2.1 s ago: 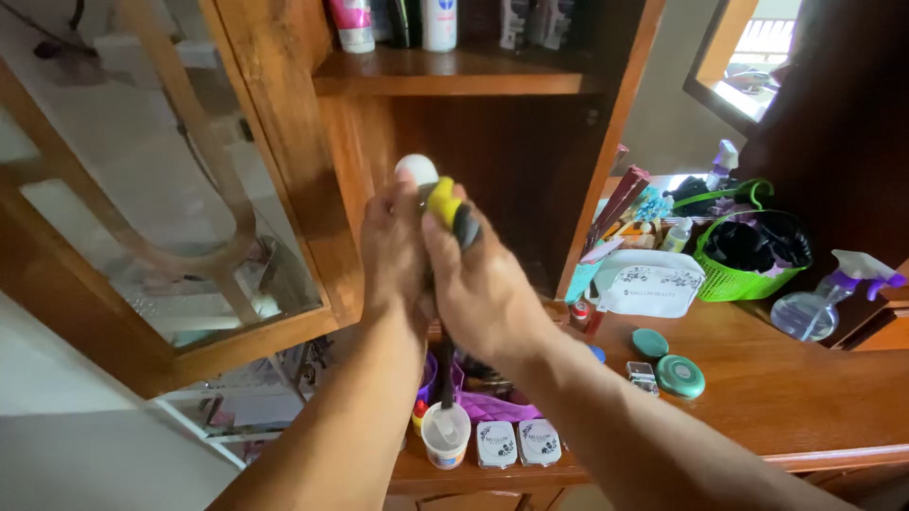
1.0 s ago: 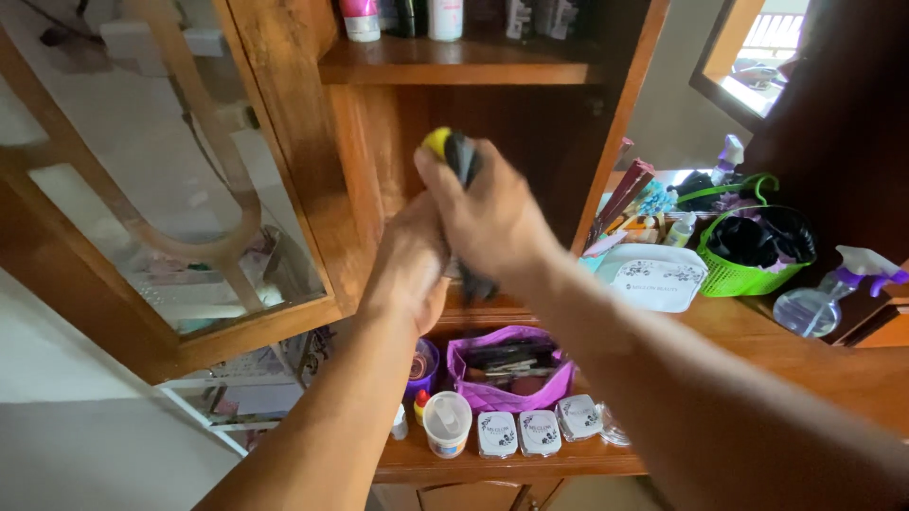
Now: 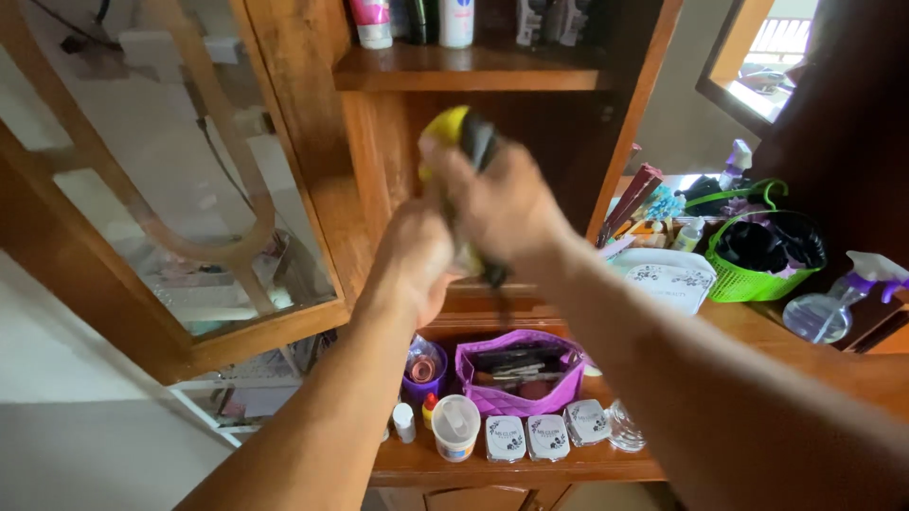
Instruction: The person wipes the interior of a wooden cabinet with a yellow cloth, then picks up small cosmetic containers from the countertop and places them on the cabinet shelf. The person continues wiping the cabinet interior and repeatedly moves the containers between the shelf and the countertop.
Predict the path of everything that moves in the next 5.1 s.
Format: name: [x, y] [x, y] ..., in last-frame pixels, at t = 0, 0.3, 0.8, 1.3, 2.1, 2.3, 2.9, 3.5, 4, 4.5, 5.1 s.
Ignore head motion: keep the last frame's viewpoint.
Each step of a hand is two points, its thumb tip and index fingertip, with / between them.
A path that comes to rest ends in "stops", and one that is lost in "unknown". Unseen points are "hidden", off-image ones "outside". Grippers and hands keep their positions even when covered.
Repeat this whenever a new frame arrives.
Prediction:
yellow cloth with dark trim: [460, 142] [477, 189] [461, 268] [458, 284] [487, 175] [480, 195] [477, 183] [488, 201] [479, 248] [536, 62] [495, 76]
white roll-on deodorant: [437, 194] [446, 204] [426, 191] [420, 197] [473, 206] [450, 178] [459, 194] [469, 211] [452, 153] [469, 7] [487, 7]
left hand: [439, 173]/[472, 195] [456, 181]/[467, 210] [423, 172]/[424, 177] [419, 182]/[407, 184] [457, 178]/[483, 189] [440, 175]/[460, 201] [465, 218]/[475, 230] [447, 186]/[467, 202] [441, 128]/[429, 119] outside outside
right hand: [435, 149]/[447, 181] [476, 146]/[445, 183] [455, 203]/[445, 246] [470, 223]/[461, 266] [490, 126]/[464, 162] [476, 163]/[468, 196] [464, 167]/[485, 200] [499, 156]/[463, 175] [476, 161]/[455, 205] [509, 39]/[523, 53] [479, 98]/[506, 66]

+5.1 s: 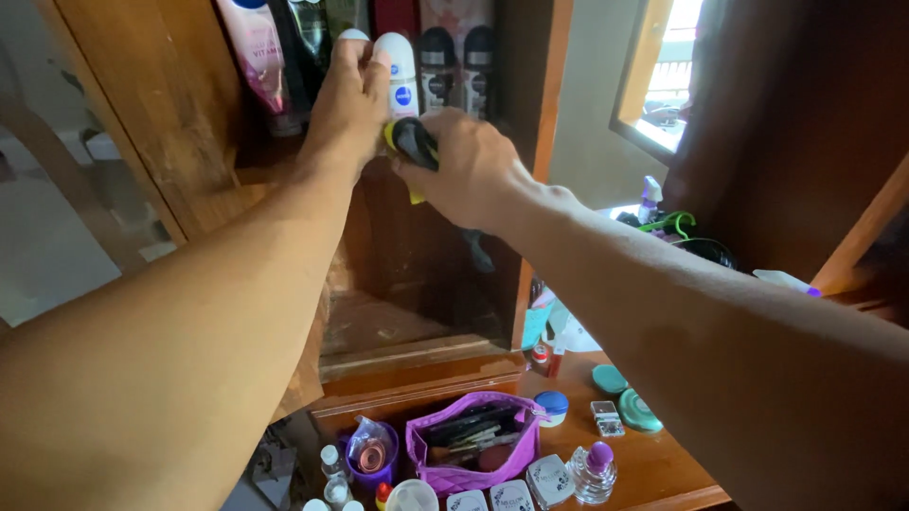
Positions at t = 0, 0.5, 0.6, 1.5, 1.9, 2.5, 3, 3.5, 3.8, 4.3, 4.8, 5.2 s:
yellow cloth with dark trim: [412, 145] [421, 159] [421, 163] [439, 211] [439, 207] [438, 203] [415, 190] [420, 319] [476, 374] [661, 366] [697, 377] [672, 385]
left hand: [385, 53]/[377, 52] [390, 100]/[384, 101] [393, 104]/[387, 104] [390, 105]/[387, 129] [390, 106]/[390, 133] [395, 95]/[391, 116] [391, 161]/[385, 146] [404, 332]/[419, 330] [439, 348]/[438, 358] [562, 369]/[550, 369] [618, 360]/[608, 355] [630, 399]/[620, 367]
right hand: [398, 166]/[422, 134] [408, 182]/[414, 126] [411, 189]/[413, 123] [393, 200]/[423, 178] [389, 196]/[427, 177] [385, 191]/[425, 170] [400, 210]/[412, 139] [431, 282]/[409, 292] [482, 338]/[457, 345] [664, 348]/[659, 349] [706, 377]/[722, 374] [678, 387]/[693, 389]

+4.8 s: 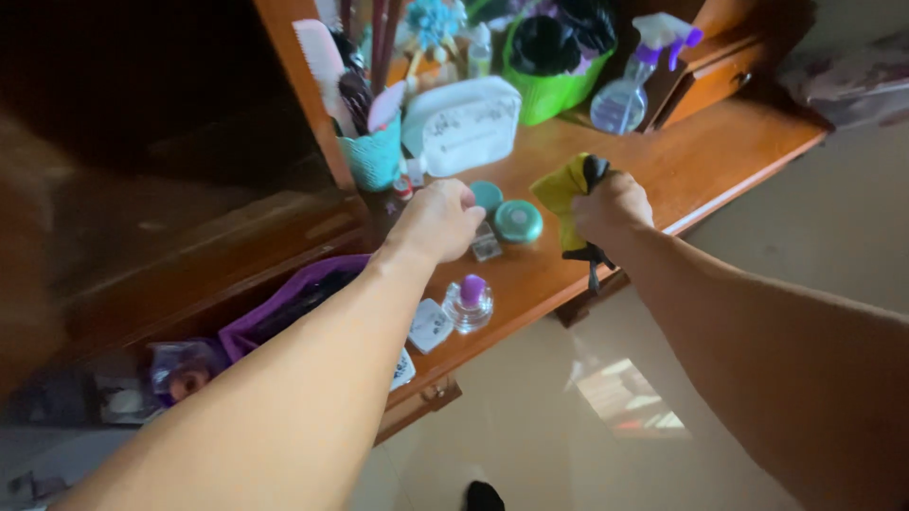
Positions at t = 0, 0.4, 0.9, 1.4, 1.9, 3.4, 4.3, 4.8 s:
yellow cloth with dark trim: [571, 203] [547, 215] [546, 222] [551, 224] [540, 247] outside outside outside
round green compact case: [517, 221] [517, 221] [522, 225] [525, 231] [491, 229] hidden hidden hidden
left hand: [481, 211]/[471, 205] [504, 243]/[491, 210] [505, 249]/[494, 207] [499, 228]/[503, 209] [507, 250]/[480, 200] outside outside outside
right hand: [579, 202]/[595, 193] [553, 216]/[568, 214] [544, 218]/[554, 224] [545, 208]/[546, 212] [532, 227]/[525, 246] outside outside [32, 401]/outside

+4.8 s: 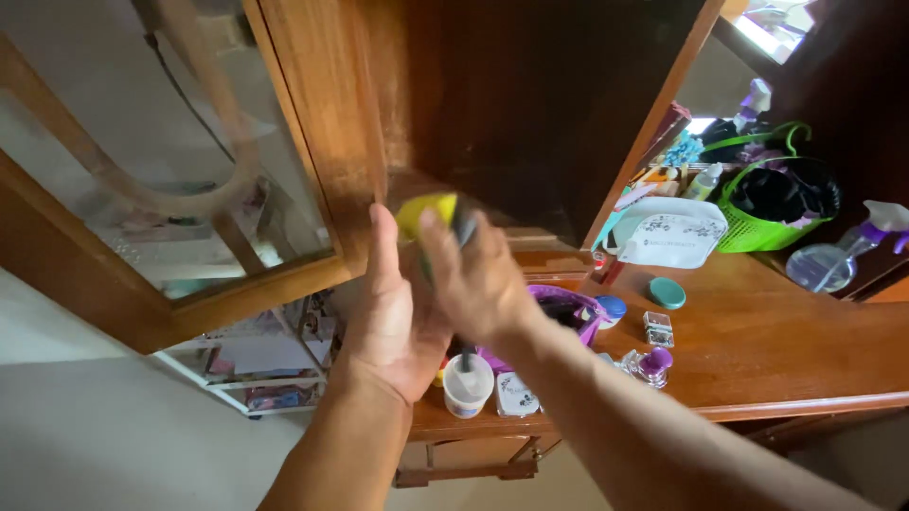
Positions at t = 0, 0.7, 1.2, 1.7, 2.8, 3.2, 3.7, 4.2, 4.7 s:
yellow cloth with dark trim: [433, 220] [417, 231] [437, 225] [483, 196] [479, 220] [475, 213] [469, 213] [461, 215] [432, 245]
left hand: [368, 211]/[451, 209] [347, 197]/[420, 203] [373, 192]/[452, 200] [437, 215]/[470, 215] [393, 182]/[458, 186] [400, 179]/[451, 186] [407, 195]/[456, 196] [395, 194]/[455, 202] [374, 210]/[447, 225]
right hand: [438, 263]/[429, 215] [397, 252]/[425, 195] [418, 233]/[443, 207] [488, 193]/[490, 245] [480, 256]/[492, 187] [472, 243]/[471, 188] [468, 230]/[476, 188] [454, 231]/[480, 187] [425, 260]/[436, 215]

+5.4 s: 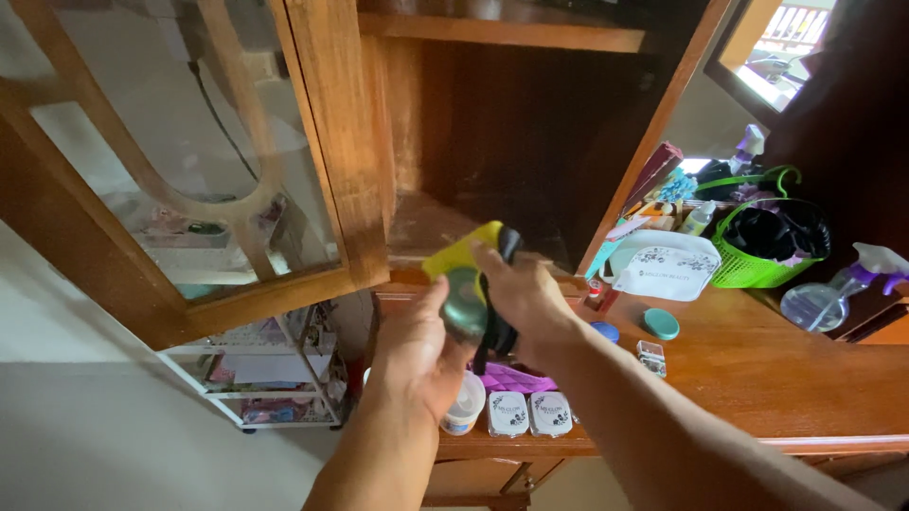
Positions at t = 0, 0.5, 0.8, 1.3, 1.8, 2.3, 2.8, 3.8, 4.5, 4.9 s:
yellow cloth with dark trim: [480, 267] [476, 258] [446, 264] [458, 236] [451, 250] [436, 246] [447, 257] [467, 235] [473, 250] [491, 202]
round green compact case: [463, 304] [431, 276] [408, 255] [427, 245] [417, 247] hidden hidden [436, 241] [461, 245] [474, 247]
left hand: [434, 276]/[455, 279] [443, 258]/[460, 255] [399, 219]/[441, 231] [403, 206]/[465, 225] [391, 230]/[456, 240] [423, 231]/[458, 249] [401, 215]/[452, 235] [412, 198]/[455, 215] [422, 203]/[447, 211] [455, 213]/[463, 245]
right hand: [479, 241]/[467, 266] [466, 268]/[470, 250] [445, 296]/[437, 245] [456, 277]/[461, 213] [444, 289]/[454, 232] [433, 277]/[451, 227] [446, 293]/[446, 237] [467, 260]/[491, 206] [472, 275]/[476, 216] [496, 192]/[492, 219]

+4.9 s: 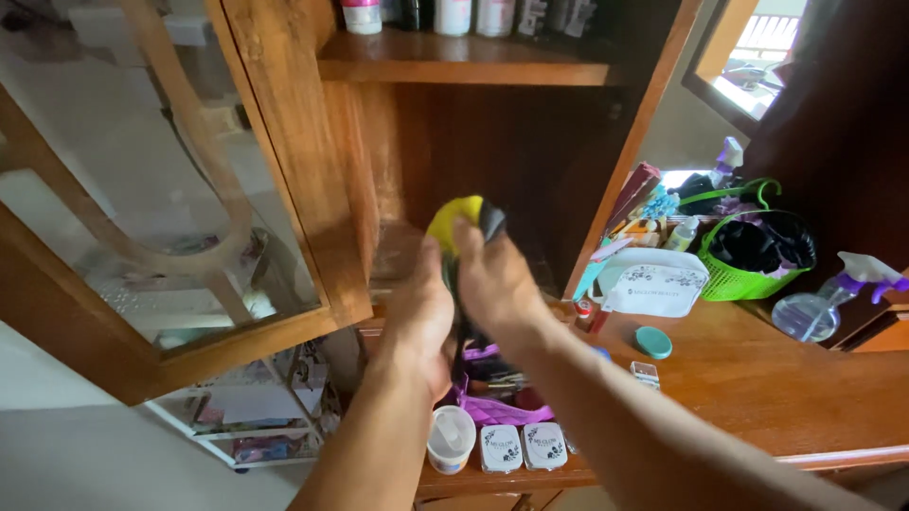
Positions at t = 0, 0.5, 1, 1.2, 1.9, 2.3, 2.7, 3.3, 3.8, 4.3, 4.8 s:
yellow cloth with dark trim: [463, 227] [454, 242] [459, 244] [475, 229] [467, 215] [493, 196] [474, 181] [486, 34] [447, 27] [430, 35] [421, 38]
round green compact case: [449, 273] [430, 263] [431, 260] [442, 244] [443, 223] [444, 207] [421, 144] [423, 27] [402, 41] [389, 47] [380, 48]
left hand: [426, 241]/[439, 270] [412, 240]/[453, 239] [425, 209]/[428, 245] [411, 211]/[428, 225] [431, 207]/[498, 222] [413, 187]/[429, 196] [374, 128]/[419, 136] outside/[406, 12] [392, 26]/[391, 35] [409, 89]/[358, 39] [406, 99]/[342, 35]
right hand: [465, 218]/[466, 242] [456, 237]/[434, 239] [452, 254]/[450, 215] [466, 233]/[476, 201] [454, 215]/[479, 228] [476, 204]/[467, 211] [474, 221]/[487, 141] [436, 66]/[490, 3] [418, 59]/[451, 36] [409, 76]/[453, 30] [412, 80]/[442, 49]

